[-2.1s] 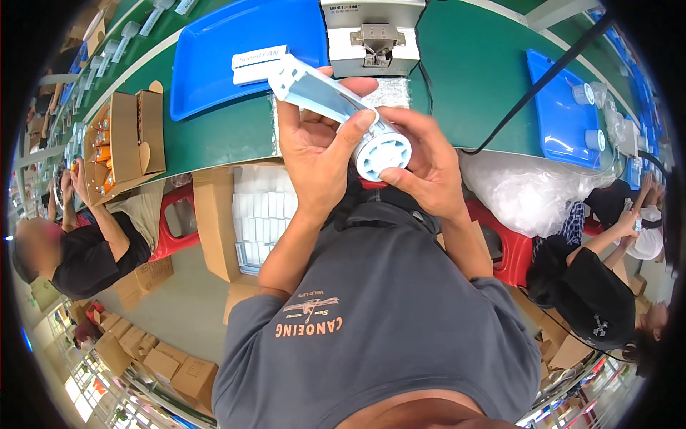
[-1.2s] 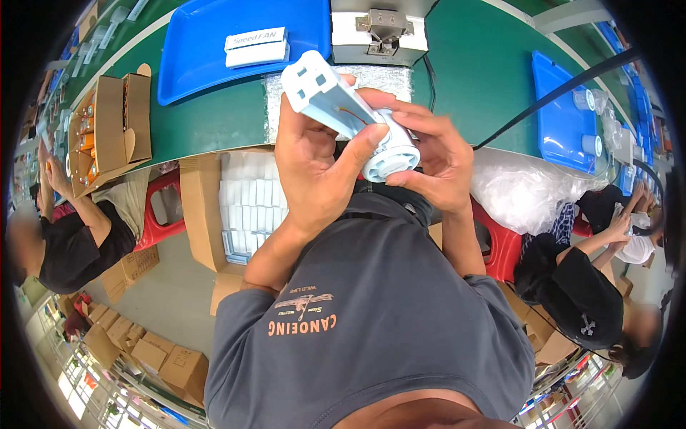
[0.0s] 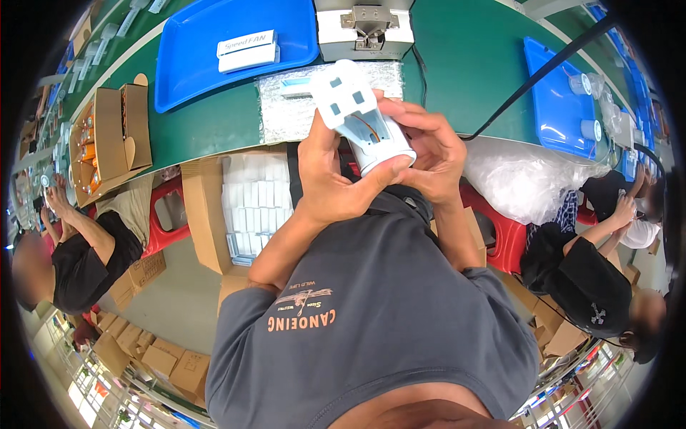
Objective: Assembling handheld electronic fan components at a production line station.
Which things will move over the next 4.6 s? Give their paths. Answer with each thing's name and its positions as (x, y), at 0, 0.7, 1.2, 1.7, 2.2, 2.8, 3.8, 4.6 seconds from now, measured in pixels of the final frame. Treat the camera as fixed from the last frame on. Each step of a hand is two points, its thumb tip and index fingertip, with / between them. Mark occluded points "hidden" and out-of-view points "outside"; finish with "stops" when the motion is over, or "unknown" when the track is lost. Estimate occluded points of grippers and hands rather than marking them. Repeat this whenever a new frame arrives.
light blue fan with handle and head: (362, 120) (349, 78) (414, 159) (447, 153) (464, 154) (544, 89) hidden hidden
light blue fan handle shell: (297, 86) (297, 86) (297, 86) (297, 86) (297, 86) (297, 86) (333, 195) (357, 52)
round light blue fan head: hidden hidden hidden hidden hidden hidden (578, 93) (561, 167)
left hand: (401, 163)/(368, 91) (365, 104)/(337, 68) (409, 203)/(429, 159) (438, 182)/(458, 136) (439, 183)/(455, 183) (317, 102)/(307, 68) (238, 249)/(338, 193) (346, 60)/(360, 59)
right hand: (385, 180)/(397, 113) (359, 114)/(361, 89) (463, 154)/(469, 137) (504, 130)/(487, 128) (523, 140)/(504, 139) (587, 78)/(573, 75) outside (587, 165)/(562, 139)

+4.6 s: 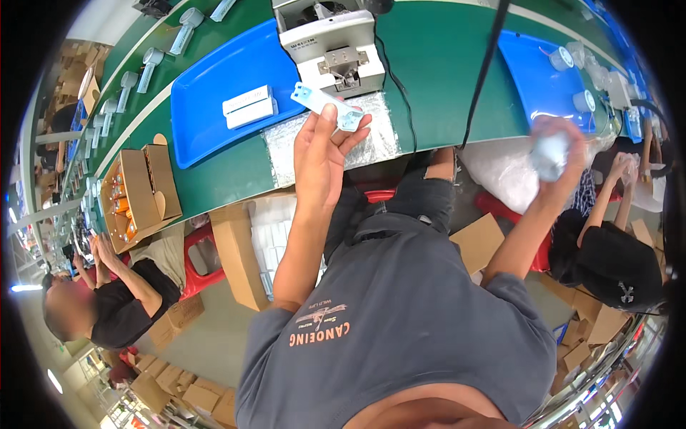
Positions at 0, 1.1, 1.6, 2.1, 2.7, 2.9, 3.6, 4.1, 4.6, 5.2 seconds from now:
light blue fan handle shell: (327, 106) (334, 114) (338, 135) (357, 113) (382, 96) (383, 102) (378, 99) (381, 104) (375, 84) (382, 89)
round light blue fan head: (550, 153) (402, 173) (385, 177) (353, 134) (368, 121) (368, 122) (366, 121) (370, 122) (366, 116) (371, 123)
left hand: (328, 108)/(342, 102) (360, 128)/(334, 100) (367, 150)/(341, 119) (377, 125)/(355, 98) (390, 133)/(364, 96) (390, 134)/(365, 94) (393, 129)/(370, 95) (391, 132)/(372, 94) (390, 118)/(369, 88) (392, 125)/(367, 97)
right hand: (580, 142)/(549, 123) (381, 150)/(382, 153) (377, 194)/(378, 158) (385, 138)/(389, 90) (386, 108)/(380, 77) (388, 112)/(381, 82) (388, 109)/(379, 78) (391, 111)/(376, 78) (392, 114)/(385, 100) (407, 102)/(408, 92)

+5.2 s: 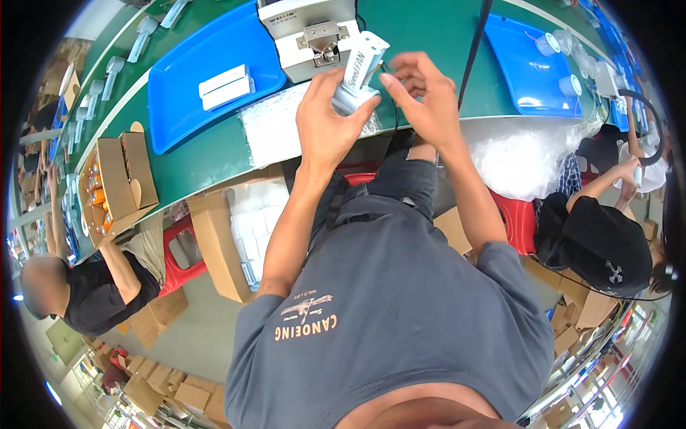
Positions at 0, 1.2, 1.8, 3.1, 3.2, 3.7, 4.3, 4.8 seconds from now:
light blue fan handle shell: (363, 63) (542, 46) outside hidden hidden hidden hidden hidden
light blue fan handle shell: (223, 79) (234, 79) (218, 73) (290, 71) (299, 70) (312, 95) (296, 112) (282, 130)
round light blue fan head: (352, 100) (512, 59) outside hidden hidden hidden hidden hidden
round light blue fan head: (547, 45) hidden hidden (497, 127) (423, 144) (383, 142) (349, 168) (350, 142)
left hand: (374, 103)/(348, 74) (226, 86)/(226, 73) (222, 83)/(207, 62) (295, 60)/(303, 55) (307, 62)/(315, 56) (336, 96)/(324, 82) unknown
right hand: (389, 80)/(390, 70) (547, 38)/(544, 26) outside (520, 103)/(491, 103) (413, 118)/(399, 117) (374, 99)/(361, 123) (354, 203)/(340, 143) (348, 179)/(344, 109)

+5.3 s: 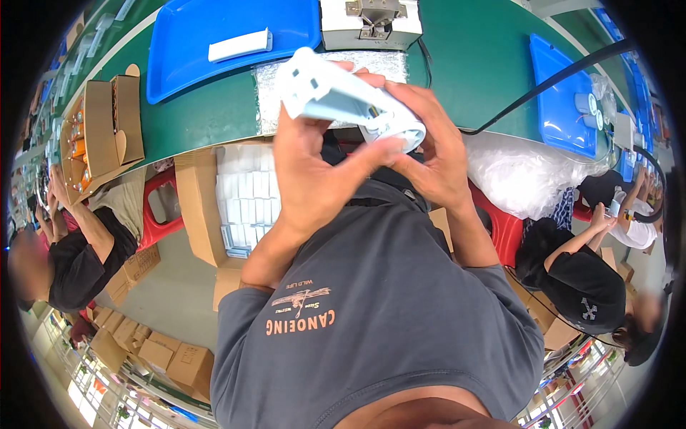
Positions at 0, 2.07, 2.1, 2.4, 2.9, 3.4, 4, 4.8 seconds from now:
light blue fan handle shell: (330, 94) (452, 181) (453, 180) (527, 153) outside hidden hidden hidden
light blue fan handle shell: (240, 45) (240, 45) (240, 45) (240, 45) (240, 27) (318, 208) (296, 80) (309, 42)
round light blue fan head: (393, 127) (398, 202) (400, 205) (486, 185) hidden hidden hidden hidden
round light blue fan head: (585, 103) (585, 103) (585, 103) (585, 103) (585, 103) (585, 103) (589, 92) (428, 71)
left hand: (391, 132)/(351, 73) (425, 202)/(433, 177) (429, 205)/(436, 181) (386, 117)/(387, 107) (261, 49)/(253, 40) (292, 235)/(300, 222) (321, 104)/(311, 63) (322, 45)/(323, 28)
right hand: (376, 160)/(390, 88) (495, 167)/(464, 153) (495, 167)/(470, 157) (554, 126)/(533, 135) outside outside (580, 89)/(598, 94) (398, 78)/(444, 46)

